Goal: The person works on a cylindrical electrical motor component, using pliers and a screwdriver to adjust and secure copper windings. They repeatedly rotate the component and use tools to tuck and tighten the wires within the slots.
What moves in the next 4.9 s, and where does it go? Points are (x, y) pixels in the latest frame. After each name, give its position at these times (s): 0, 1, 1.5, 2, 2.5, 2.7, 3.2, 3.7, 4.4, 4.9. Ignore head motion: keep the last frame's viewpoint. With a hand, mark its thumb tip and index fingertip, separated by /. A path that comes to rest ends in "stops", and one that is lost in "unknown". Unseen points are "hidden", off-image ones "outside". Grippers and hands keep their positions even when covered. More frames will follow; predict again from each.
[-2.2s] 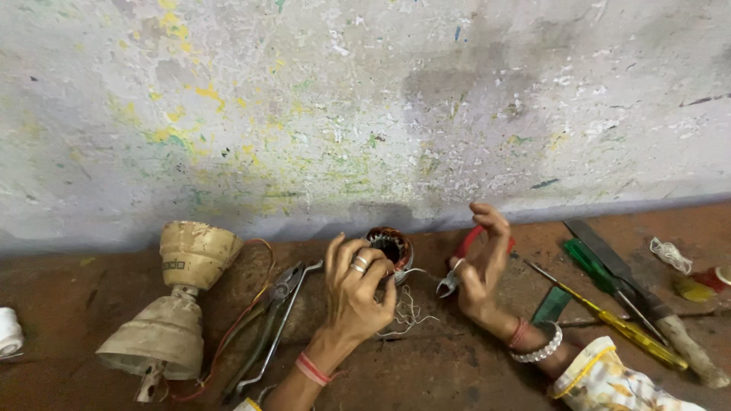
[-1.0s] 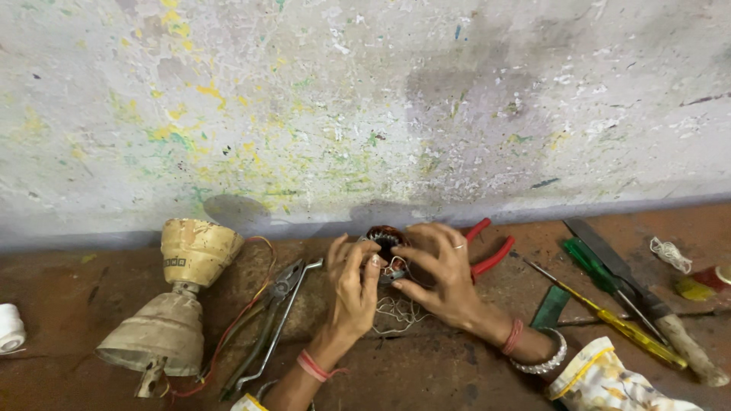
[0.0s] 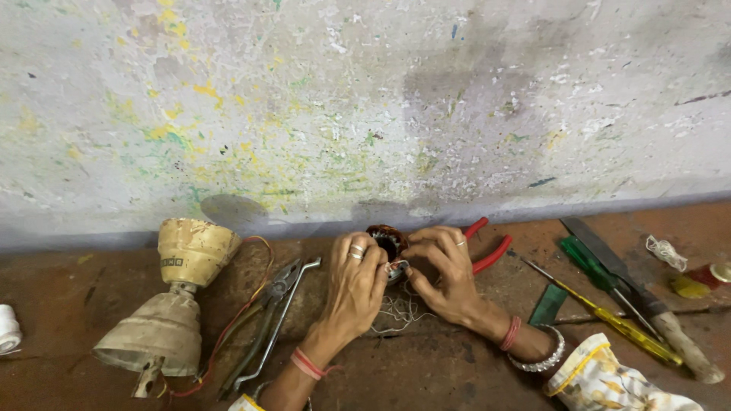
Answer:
white binding string: (397, 266) (393, 284) (390, 276) (391, 276) (407, 284) (397, 277) (395, 265) (396, 271) (403, 264) (402, 267)
left hand: (385, 265)/(380, 261) (381, 275)/(385, 263) (381, 279)/(380, 264) (379, 275)/(381, 263) (382, 265)/(382, 260) (380, 260)/(381, 260) (391, 269)/(392, 254) (383, 269)/(387, 245) (397, 269)/(395, 253) (393, 271)/(392, 262)
right hand: (410, 268)/(409, 252) (402, 296)/(403, 279) (397, 274)/(399, 263) (398, 273)/(405, 264) (429, 254)/(426, 245) (411, 262)/(414, 253) (401, 264)/(403, 248) (401, 281)/(418, 265) (411, 259)/(418, 253) (413, 259)/(413, 253)

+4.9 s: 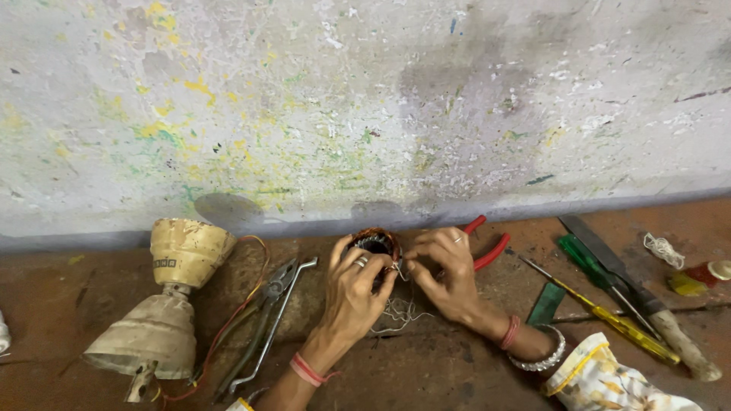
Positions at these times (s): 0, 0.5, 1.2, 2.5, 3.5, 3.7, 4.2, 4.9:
white binding string: (399, 268) (395, 268) (393, 267) (392, 268) (391, 266) (401, 269) (428, 254) (394, 275)
left hand: (390, 272)/(389, 263) (391, 270)/(390, 253) (390, 272)/(391, 251) (393, 271)/(392, 251) (391, 273)/(389, 247) (392, 271)/(391, 246) (387, 294)/(395, 272) (387, 272)/(381, 267)
right hand: (410, 260)/(410, 254) (404, 269)/(406, 260) (403, 268)/(406, 259) (399, 266)/(406, 257) (403, 269)/(407, 261) (419, 280)/(426, 278) (481, 224)/(462, 240) (406, 267)/(411, 260)

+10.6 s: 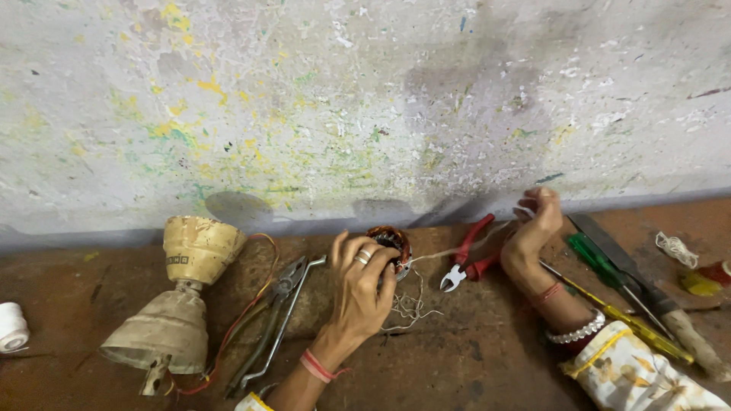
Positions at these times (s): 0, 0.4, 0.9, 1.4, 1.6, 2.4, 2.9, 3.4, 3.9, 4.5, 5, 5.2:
white binding string: (451, 251) (428, 265) (407, 268) (405, 281) (405, 277) (401, 269) (402, 270) (397, 269) (416, 268) (430, 262) (414, 262) (426, 254)
left hand: (389, 266)/(393, 253) (394, 263)/(392, 258) (384, 257)/(380, 255) (395, 264)/(393, 258) (396, 263)/(392, 260) (390, 262)/(387, 260) (391, 269)/(386, 261) (385, 257)/(381, 262) (396, 263)/(398, 257) (402, 267)/(401, 262) (397, 262)/(399, 257) (383, 260)/(390, 242)
right hand: (545, 195)/(533, 195) (440, 243)/(445, 237) (413, 275)/(418, 260) (413, 301)/(419, 288) (414, 292)/(420, 281) (409, 280)/(418, 269) (415, 283)/(424, 275) (412, 284)/(416, 264) (433, 256)/(432, 256) (487, 219)/(486, 208) (429, 257)/(430, 253) (481, 214)/(469, 218)

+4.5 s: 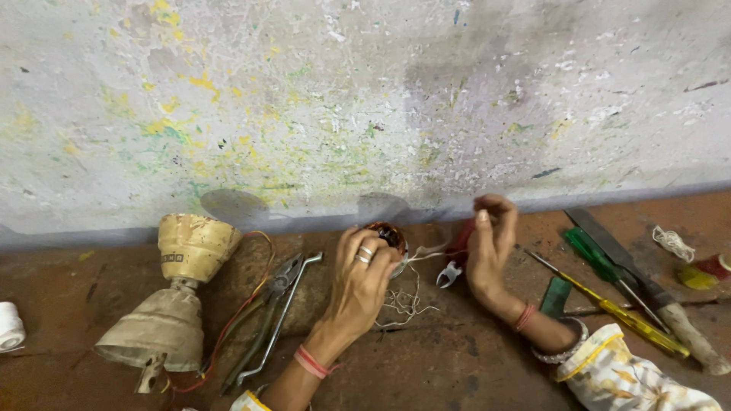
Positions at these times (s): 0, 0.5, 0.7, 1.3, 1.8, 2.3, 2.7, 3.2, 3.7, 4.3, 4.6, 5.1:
white binding string: (426, 255) (409, 255) (422, 248) (404, 263) (397, 254) (354, 241) (344, 252) (436, 243) (385, 256) (469, 201) (494, 210) (535, 224)
left hand: (398, 260)/(396, 255) (392, 255)/(395, 250) (379, 253)/(385, 236) (394, 261)/(400, 243) (388, 250)/(384, 246) (314, 224)/(319, 220) (282, 232)/(287, 221) (308, 228)/(313, 222) (339, 233)/(344, 231) (376, 251)/(375, 243) (377, 262)/(376, 244) (344, 231)/(334, 212)
right hand: (482, 211)/(481, 200) (424, 250)/(426, 246) (477, 207)/(465, 211) (415, 269)/(420, 259) (412, 267)/(418, 259) (407, 267)/(415, 258) (432, 230)/(434, 230) (504, 197)/(502, 196) (407, 265)/(418, 257) (500, 189)/(495, 191) (450, 233)/(453, 225) (441, 238)/(427, 199)

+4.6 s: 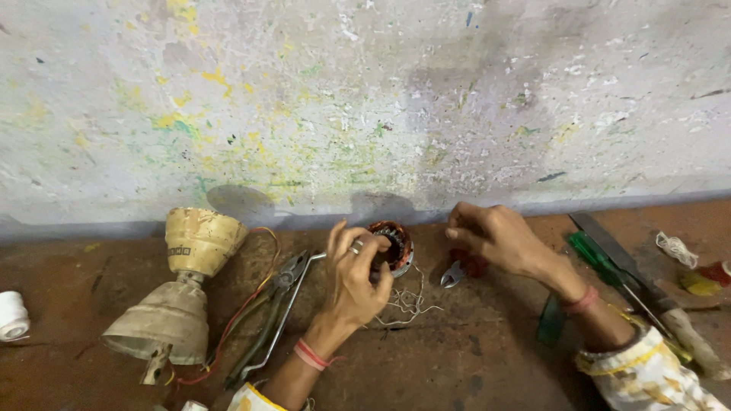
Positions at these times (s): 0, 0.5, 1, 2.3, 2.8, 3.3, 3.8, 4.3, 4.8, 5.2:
motor stator with copper windings: (385, 249) (383, 250) (385, 252) (394, 237) (391, 230) (393, 231) (392, 231) (394, 235) stops
white binding string: (503, 214) (545, 230) stops
left hand: (385, 262)/(385, 245) (353, 231)/(343, 212) (365, 240)/(364, 235) (393, 263)/(368, 207) (378, 247)/(356, 215) (379, 255)/(360, 214) (381, 255)/(362, 212) (375, 258)/(362, 219) (386, 263)/(365, 224) (376, 265)/(364, 221)
right hand: (458, 236)/(461, 229) (450, 241)/(437, 201) (398, 250)/(401, 231) (421, 252)/(414, 213) (408, 280)/(405, 248) (402, 266)/(403, 252) (405, 264)/(406, 252) (407, 273)/(409, 248) (403, 280)/(407, 252) (403, 276)/(400, 261)

